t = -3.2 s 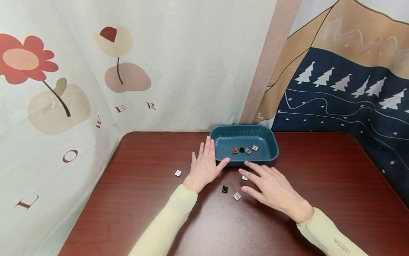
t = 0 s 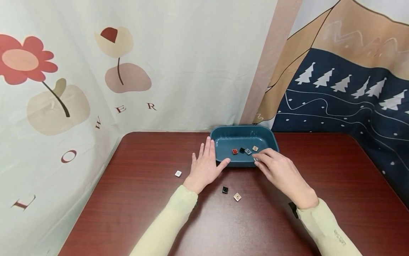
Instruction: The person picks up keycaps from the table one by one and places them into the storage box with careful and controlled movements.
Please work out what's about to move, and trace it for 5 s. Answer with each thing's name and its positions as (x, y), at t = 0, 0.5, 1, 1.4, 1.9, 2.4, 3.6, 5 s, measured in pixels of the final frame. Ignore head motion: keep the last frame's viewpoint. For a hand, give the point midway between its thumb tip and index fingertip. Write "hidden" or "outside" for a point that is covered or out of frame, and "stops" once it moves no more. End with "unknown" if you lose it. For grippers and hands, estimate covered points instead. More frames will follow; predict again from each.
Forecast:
white keycap: (256, 159) (259, 150) (258, 142) (258, 141) (257, 145) hidden (255, 155) (255, 155)
right hand: (249, 161) (252, 151) (251, 143) (250, 141) (250, 143) (249, 147) (253, 140) (262, 150)

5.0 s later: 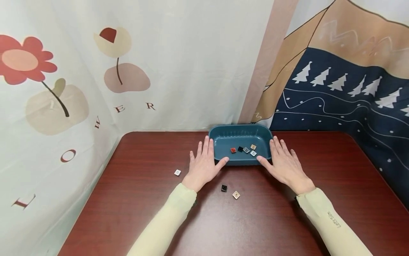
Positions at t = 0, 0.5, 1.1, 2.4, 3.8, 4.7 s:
white keycap: (177, 172) (177, 172) (177, 172) (177, 172) (223, 144) (229, 145)
left hand: (214, 149) (195, 145) (176, 159) (173, 173) (219, 145) (225, 146)

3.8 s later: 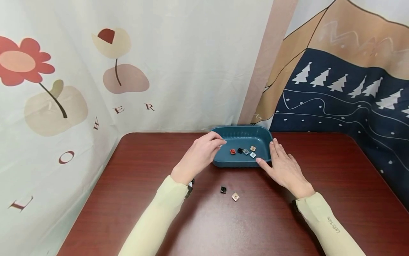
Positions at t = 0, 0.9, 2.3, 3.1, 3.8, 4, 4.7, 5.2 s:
left hand: (218, 146) (225, 147) (217, 141) (195, 160) (191, 174) (190, 179) (184, 186) (182, 185)

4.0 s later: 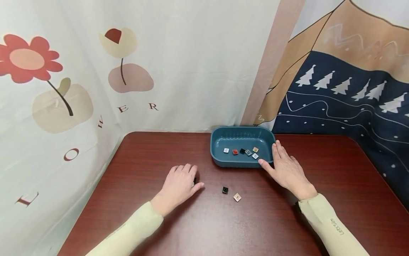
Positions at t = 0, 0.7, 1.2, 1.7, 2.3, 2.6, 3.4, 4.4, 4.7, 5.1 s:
white keycap: (192, 185) (192, 185) (190, 183) (189, 182) (189, 177) (194, 173) (215, 158) (230, 149) stops
left hand: (193, 178) (187, 185) (185, 185) (182, 184) (180, 179) (188, 175) (212, 159) (228, 151) (229, 150) (229, 154)

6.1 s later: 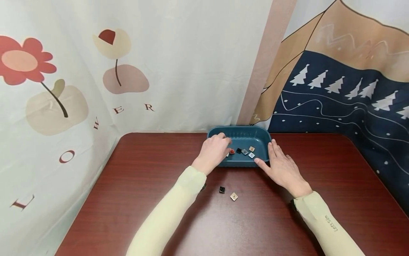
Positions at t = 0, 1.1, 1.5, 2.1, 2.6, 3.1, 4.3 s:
black keycap: hidden hidden hidden hidden (192, 181) (192, 181) (216, 159)
left hand: (226, 146) (203, 154) (197, 165) (191, 179) (187, 182) (184, 181) (212, 159)

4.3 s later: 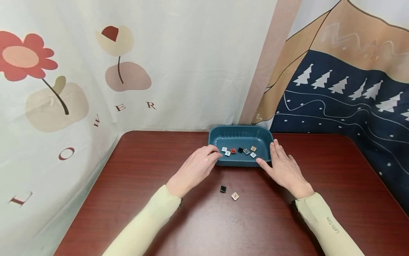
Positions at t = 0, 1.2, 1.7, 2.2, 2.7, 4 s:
left hand: (214, 158) (220, 148) (219, 149) (219, 150) (222, 147) (227, 182)

